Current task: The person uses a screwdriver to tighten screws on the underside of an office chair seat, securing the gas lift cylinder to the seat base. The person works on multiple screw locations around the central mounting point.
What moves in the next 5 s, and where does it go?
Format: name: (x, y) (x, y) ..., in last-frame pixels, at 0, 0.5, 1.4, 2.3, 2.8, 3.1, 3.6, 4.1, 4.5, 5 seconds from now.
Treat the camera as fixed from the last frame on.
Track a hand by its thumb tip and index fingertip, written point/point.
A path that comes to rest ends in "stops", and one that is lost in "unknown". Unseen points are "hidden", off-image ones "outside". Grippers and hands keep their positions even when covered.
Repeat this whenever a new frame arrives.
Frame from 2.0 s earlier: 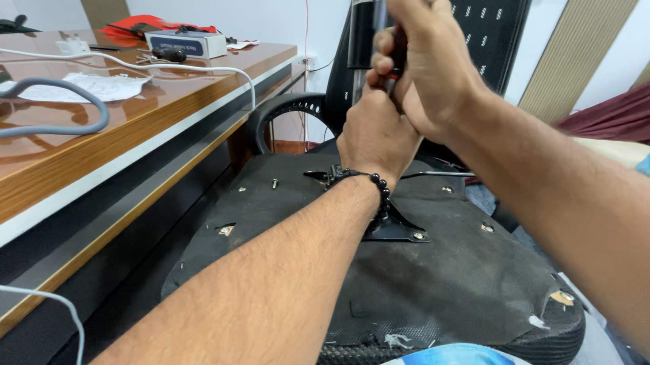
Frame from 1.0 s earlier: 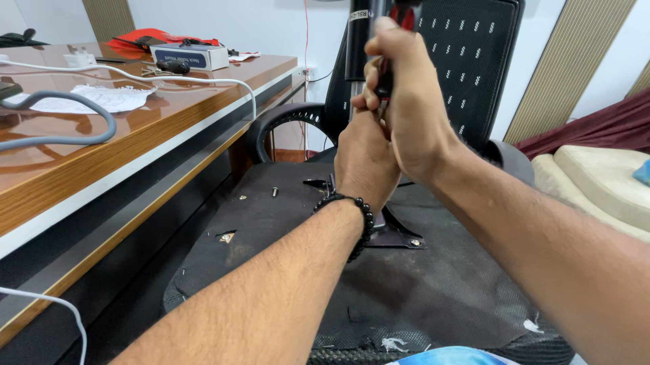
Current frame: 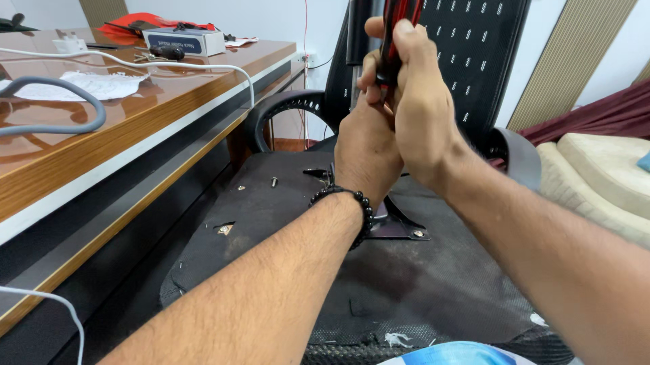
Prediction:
red and black screwdriver: (385, 81) (391, 86) (386, 85) (394, 74) (405, 84) (402, 96) (406, 103) (401, 81) (395, 85) (388, 84)
left hand: (416, 111)/(397, 102) (415, 100)/(396, 99) (404, 107)/(396, 105) (420, 104)/(390, 107) (417, 106)/(393, 105) (400, 105)/(380, 105) (403, 119)/(389, 138) (401, 116)/(388, 146) (399, 110)/(389, 146) (392, 106)/(392, 145)
right hand: (409, 19)/(370, 42) (375, 41)/(400, 60) (377, 51)/(405, 43) (391, 39)/(405, 42) (374, 39)/(394, 63) (377, 41)/(390, 67) (436, 8)/(417, 74) outside outside/(398, 16) (388, 5)/(390, 5)

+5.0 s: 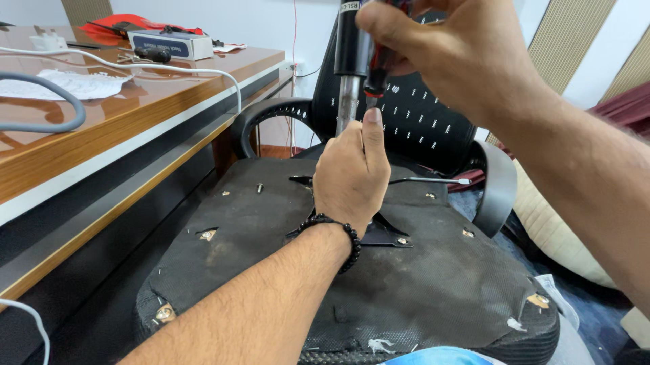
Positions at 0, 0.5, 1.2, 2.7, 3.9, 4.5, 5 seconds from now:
red and black screwdriver: (373, 93) (380, 89) (388, 95) (398, 96) (379, 98) (377, 100) (391, 94)
left hand: (376, 114)/(375, 152) (377, 117)/(373, 150) (382, 123)/(371, 153) (392, 129)/(376, 162) (376, 126)/(369, 156) stops
right hand: (372, 19)/(375, 19) (411, 3)/(392, 11) (396, 22)/outside (418, 22)/(416, 30) (410, 21)/(388, 46) (394, 29)/(387, 56) (395, 22)/(399, 31)

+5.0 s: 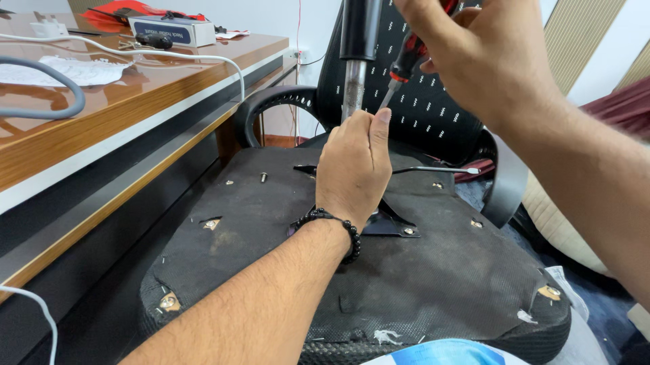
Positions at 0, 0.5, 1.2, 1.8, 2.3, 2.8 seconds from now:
red and black screwdriver: (398, 77) (389, 75) (394, 82) (382, 81) (391, 82) (399, 80)
right hand: outside/(408, 8) (407, 10)/(406, 15) unknown

